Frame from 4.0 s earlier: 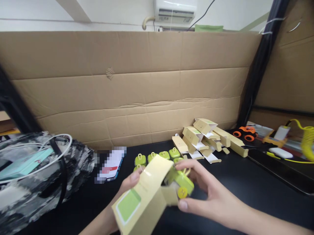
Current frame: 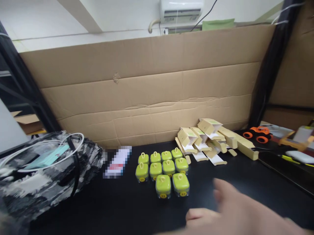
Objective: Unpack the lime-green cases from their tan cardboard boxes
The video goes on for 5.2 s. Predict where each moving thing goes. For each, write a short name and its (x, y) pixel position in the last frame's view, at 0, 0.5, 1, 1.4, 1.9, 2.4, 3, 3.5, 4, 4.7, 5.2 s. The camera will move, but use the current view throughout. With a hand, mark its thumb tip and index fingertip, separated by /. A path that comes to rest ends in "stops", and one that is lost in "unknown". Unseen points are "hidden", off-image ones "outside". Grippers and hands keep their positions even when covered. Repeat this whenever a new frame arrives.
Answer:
lime-green case lid: (163, 183) (163, 183) (162, 188) (160, 196) (156, 195) stops
lime-green case lid: (181, 181) (181, 181) (182, 185) (182, 201) (182, 187) stops
lime-green case lid: (143, 159) (143, 159) (143, 159) (143, 159) (143, 159) (143, 157) (143, 149) (163, 136) (200, 177) (180, 170) (186, 189)
clear plastic case base: (163, 195) (163, 195) (163, 201) (162, 210) (160, 209) stops
clear plastic case base: (182, 193) (182, 193) (184, 196) (184, 214) (183, 199) stops
off-white rounded insert: hidden hidden hidden hidden hidden hidden hidden hidden hidden (169, 177) (179, 197)
yellow loop strap: (143, 155) (143, 155) (143, 155) (143, 155) (143, 155) hidden hidden hidden hidden (184, 163) hidden
yellow loop strap: (163, 180) (163, 180) (162, 185) (161, 192) (159, 190) stops

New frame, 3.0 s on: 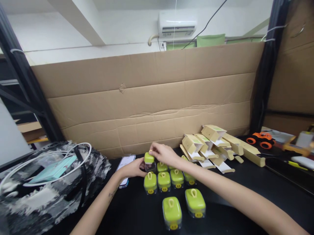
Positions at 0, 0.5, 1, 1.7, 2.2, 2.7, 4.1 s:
lime-green case lid: (149, 157) (169, 144) (211, 188) (193, 180) (202, 200) (205, 202) (207, 216)
off-white rounded insert: hidden hidden hidden (185, 188) (198, 209) (201, 207) (196, 215)
left hand: (153, 171)/(155, 166) (151, 174)/(154, 165) (140, 171)/(144, 163) (188, 168)/(195, 199) (221, 213)/(206, 196) (220, 224)/(203, 179) unknown
right hand: (150, 154)/(150, 150) (167, 141)/(168, 140) (211, 179)/(213, 183) (196, 172)/(195, 175) (208, 220)/(195, 192) (220, 221)/(198, 194) (212, 229)/(195, 210)

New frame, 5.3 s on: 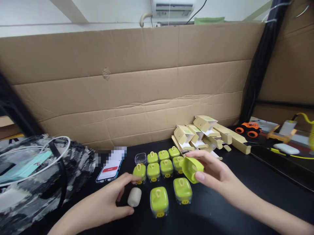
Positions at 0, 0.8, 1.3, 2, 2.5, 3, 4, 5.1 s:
lime-green case lid: (159, 198) (159, 198) (159, 198) (159, 198) (170, 192) (185, 185) (183, 177) (175, 207)
lime-green case lid: (183, 188) (183, 188) (183, 188) (183, 188) (185, 191) (198, 184) (200, 180) (200, 180)
lime-green case lid: (192, 169) (176, 199) (183, 213) (205, 179) (219, 179) stops
clear plastic case base: (160, 213) (160, 213) (160, 213) (160, 213) (172, 203) (187, 195) (160, 191) (129, 162)
off-white rounded insert: hidden hidden hidden hidden hidden hidden (181, 185) (170, 219)
yellow loop strap: hidden (185, 197) (192, 209) (154, 176) (160, 182) (170, 192) stops
yellow loop strap: (158, 193) (158, 193) (158, 193) (158, 193) (171, 186) (185, 178) (190, 165) (181, 192)
left hand: (132, 202)/(141, 183) (186, 207)/(178, 194) (181, 219)/(182, 216) (148, 176)/(150, 180) (153, 184)/(156, 187) (168, 192)/(169, 184) (156, 199)/(157, 177) (173, 214)/(179, 197)
right hand: (193, 173)/(188, 158) (187, 200)/(189, 201) (191, 231)/(179, 197) (200, 188)/(187, 173) (174, 212)/(172, 186) (190, 204)/(181, 176) (189, 167)/(188, 171) (182, 192)/(180, 195)

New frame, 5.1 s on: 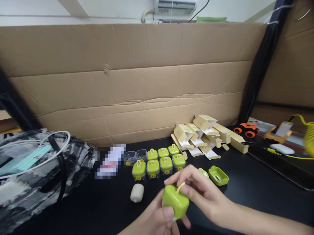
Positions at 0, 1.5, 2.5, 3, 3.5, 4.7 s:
lime-green case lid: (176, 200) (179, 208) (174, 210) (166, 205) (174, 207) (217, 168)
off-white rounded insert: (169, 213) (165, 232) (137, 193) stops
yellow loop strap: (181, 187) hidden hidden (176, 203) hidden (169, 187)
left hand: (173, 208)/(178, 193) outside/(175, 212) (184, 220)/(183, 212) (175, 211)/(169, 205) unknown
right hand: (182, 187)/(180, 190) (190, 227)/(186, 201) (176, 230)/(169, 206) (171, 215)/(181, 207) (177, 231)/(165, 217) (228, 174)/(211, 159)

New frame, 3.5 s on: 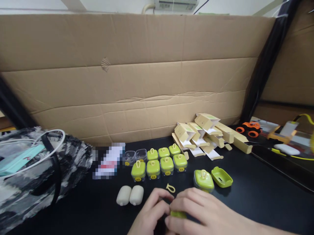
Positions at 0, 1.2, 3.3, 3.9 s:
lime-green case lid: (178, 214) (221, 169) stops
lime-green case lid: (203, 179) (203, 179) (185, 216) (201, 197)
clear plastic case base: (205, 189) (205, 189) (178, 219) (148, 144)
right hand: outside/(167, 223) (232, 175)/(214, 160) (189, 212)/(192, 219) (201, 178)/(197, 187)

